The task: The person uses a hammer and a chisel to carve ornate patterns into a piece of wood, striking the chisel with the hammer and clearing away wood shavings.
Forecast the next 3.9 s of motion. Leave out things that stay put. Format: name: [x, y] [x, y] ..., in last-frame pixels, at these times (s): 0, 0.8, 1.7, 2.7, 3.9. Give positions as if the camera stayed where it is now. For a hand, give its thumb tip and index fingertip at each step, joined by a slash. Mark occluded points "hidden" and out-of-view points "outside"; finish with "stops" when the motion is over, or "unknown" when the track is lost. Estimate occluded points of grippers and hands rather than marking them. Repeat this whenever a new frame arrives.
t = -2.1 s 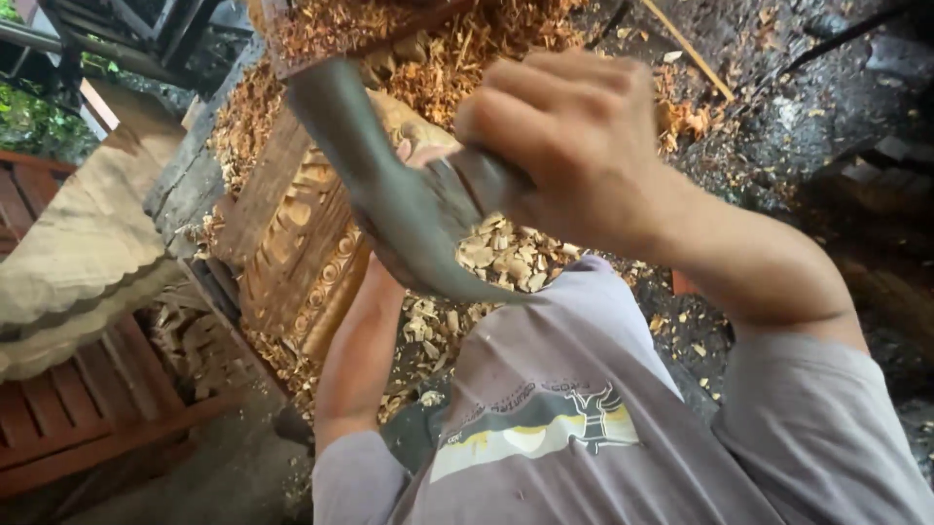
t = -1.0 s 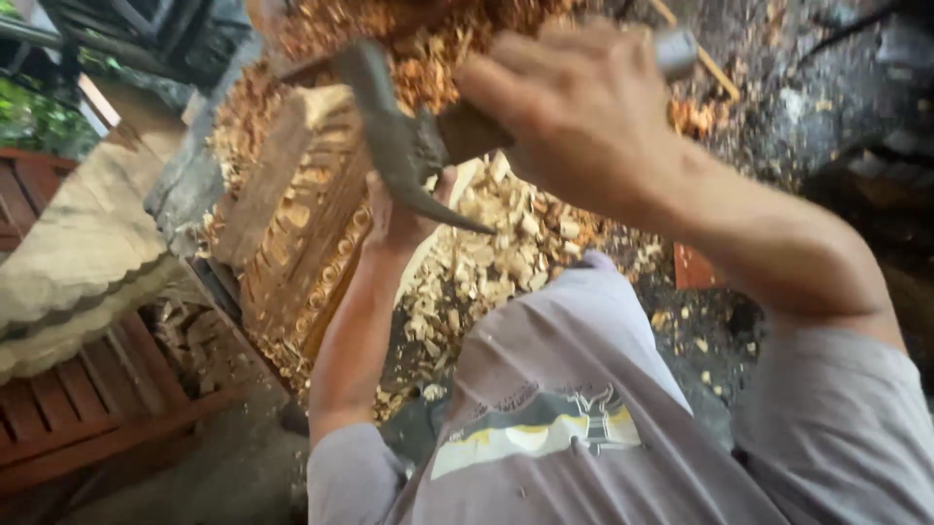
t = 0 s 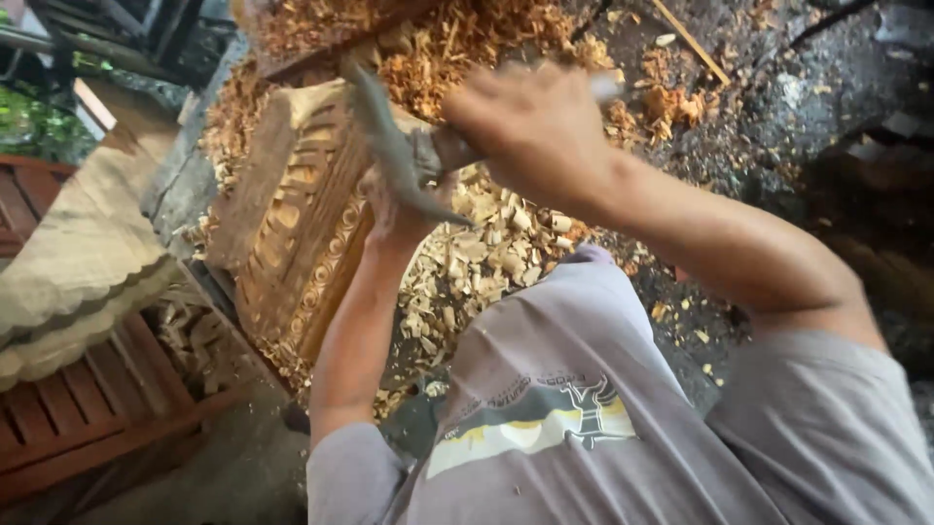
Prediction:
claw hammer: [452, 146] [485, 161] [492, 162] [480, 170] [491, 116]
wooden-handled chisel: hidden hidden hidden [310, 216] [267, 276]
left hand: [444, 158]/[424, 132] [461, 171]/[454, 160] [464, 169]/[459, 159] [344, 203]/[335, 193] [302, 247]/[287, 249]
right hand: [468, 130]/[469, 121] [497, 140]/[491, 132] [515, 142]/[505, 133] [496, 165]/[496, 140] [472, 155]/[492, 147]

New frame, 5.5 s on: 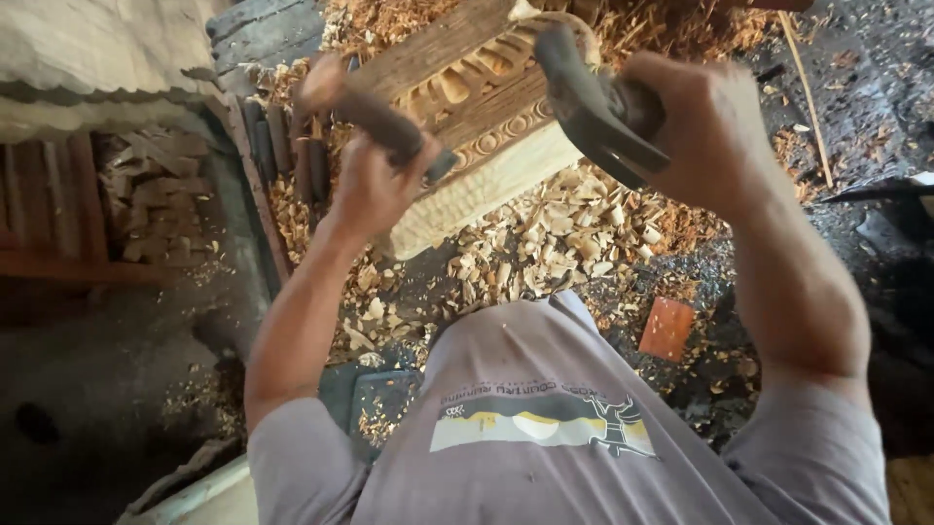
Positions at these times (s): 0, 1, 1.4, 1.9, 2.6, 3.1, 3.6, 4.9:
claw hammer: [613, 114] [512, 17] [485, 64] [537, 75] [506, 49] [533, 52] [499, 36] [516, 65]
wooden-handled chisel: [379, 122] [451, 125] [457, 143] [434, 115] [410, 104] [392, 95] hidden hidden
left hand: [437, 147]/[429, 156] [474, 170]/[474, 163] [476, 176]/[473, 166] [486, 163]/[487, 149] [487, 182]/[486, 169] [479, 164]/[485, 149] [477, 174]/[481, 164] [465, 176]/[460, 168]
right hand: [608, 117]/[625, 112] [541, 9]/[531, 7] [531, 74]/[527, 82] [568, 59]/[571, 64] [557, 49]/[562, 25] [564, 60]/[562, 35] [556, 51]/[557, 45] [569, 56]/[569, 41]

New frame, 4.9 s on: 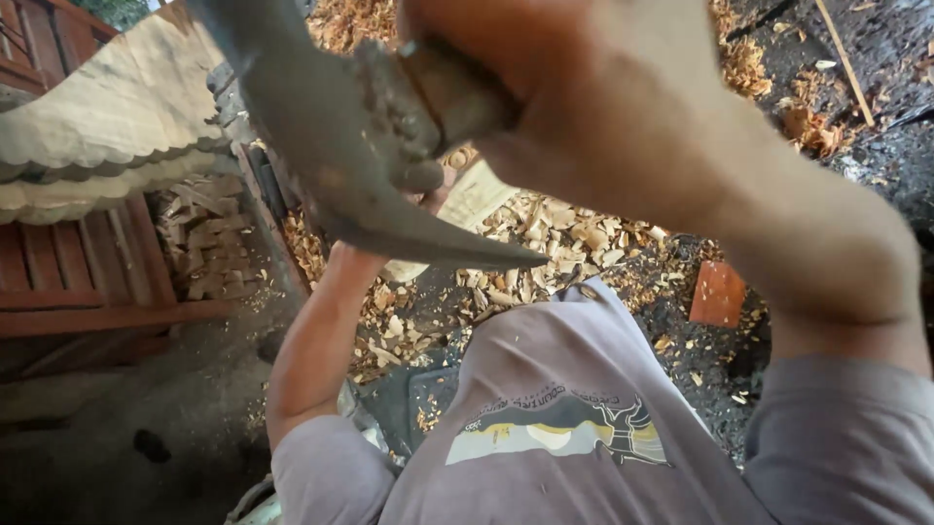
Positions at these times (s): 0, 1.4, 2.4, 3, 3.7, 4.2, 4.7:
claw hammer: [416, 109] [482, 167] [427, 151] [502, 148] outside [521, 49] [493, 73]
wooden-handled chisel: hidden hidden hidden [383, 249] [310, 225] [280, 227] [295, 193]
left hand: [445, 190]/[438, 182] [444, 201]/[437, 182] [461, 200]/[458, 176] [438, 233]/[428, 219] [350, 206]/[334, 203] [303, 214]/[305, 203] [351, 192]/[345, 191]
right hand: [476, 84]/[468, 69] [475, 144]/[476, 135] [490, 131]/[485, 109] [512, 149]/[520, 147] [464, 91]/[483, 76] [463, 92]/[472, 79] [452, 102]/[473, 99]

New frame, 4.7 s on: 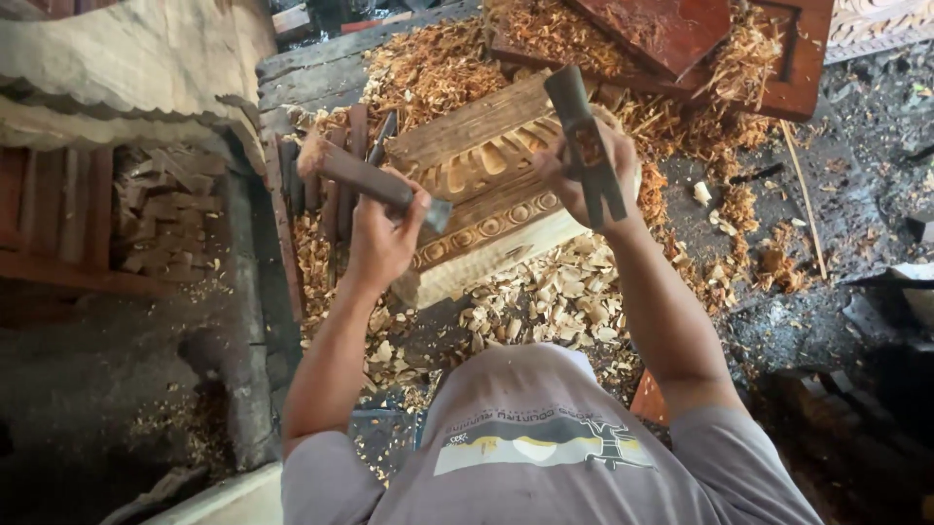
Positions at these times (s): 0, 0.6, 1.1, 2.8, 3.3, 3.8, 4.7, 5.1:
claw hammer: [587, 146] [555, 154] [576, 122] hidden hidden [592, 137] [525, 222] [566, 181]
wooden-handled chisel: [375, 182] [467, 194] [477, 188] [479, 199] [428, 182] [468, 201] [447, 211] [438, 216]
left hand: [426, 198]/[417, 196] [498, 232]/[483, 231] [502, 239]/[496, 233] [509, 238]/[494, 236] [481, 220]/[466, 224] [495, 241]/[484, 233] [492, 262]/[483, 252] [483, 251]/[486, 235]
right hand: [545, 156]/[562, 159] [566, 160]/[578, 146] [583, 174]/[600, 151] unknown

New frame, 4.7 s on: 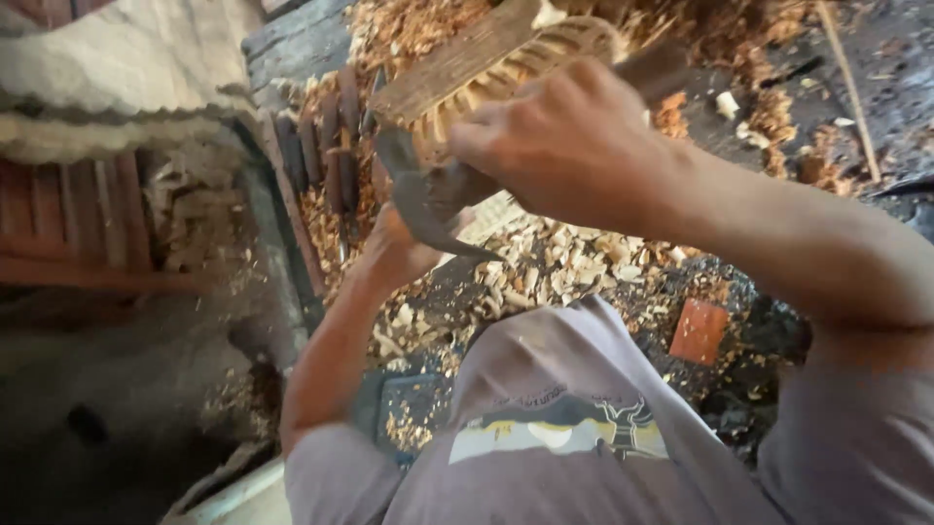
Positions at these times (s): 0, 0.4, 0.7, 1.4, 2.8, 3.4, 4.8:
claw hammer: [474, 175] [491, 119] [439, 169] [462, 200] [489, 167] [477, 220] [470, 147]
wooden-handled chisel: [412, 174] [404, 180] hidden hidden hidden hidden [430, 214]
left hand: [463, 223]/[453, 213] [459, 212]/[460, 194] [461, 218]/[461, 206] [459, 245]/[446, 228] [457, 212]/[454, 208] [472, 227]/[466, 222] [465, 215]/[455, 192]
right hand: [481, 154]/[485, 152] [501, 88]/[523, 88] [468, 145]/[458, 125] [468, 173]/[464, 165] [509, 134]/[504, 123] [492, 187]/[497, 181] [509, 139]/[521, 124]

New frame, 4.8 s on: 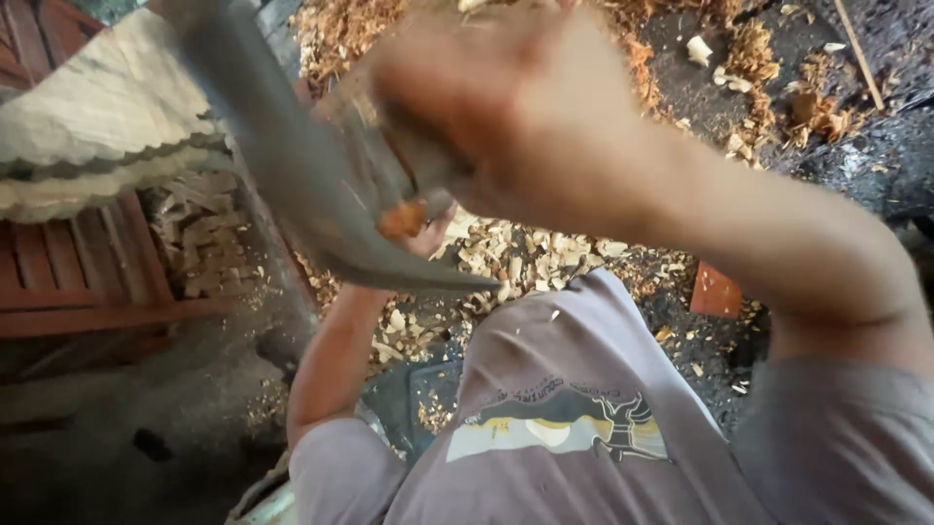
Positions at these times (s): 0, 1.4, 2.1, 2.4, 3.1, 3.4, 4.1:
claw hammer: [387, 160] [484, 208] [445, 190] [446, 198] [449, 206] [434, 198] [468, 212]
left hand: [449, 207]/[435, 185] [467, 208]/[461, 188] [448, 205]/[445, 186] [453, 204]/[452, 182] [462, 216]/[453, 193] [459, 216]/[452, 192] [475, 217]/[466, 183]
right hand: [429, 141]/[436, 123] [492, 183]/[491, 169] [460, 157]/[447, 127] [465, 170]/[446, 142] [446, 186]/[436, 163] [442, 194]/[422, 163] [486, 191]/[466, 175]

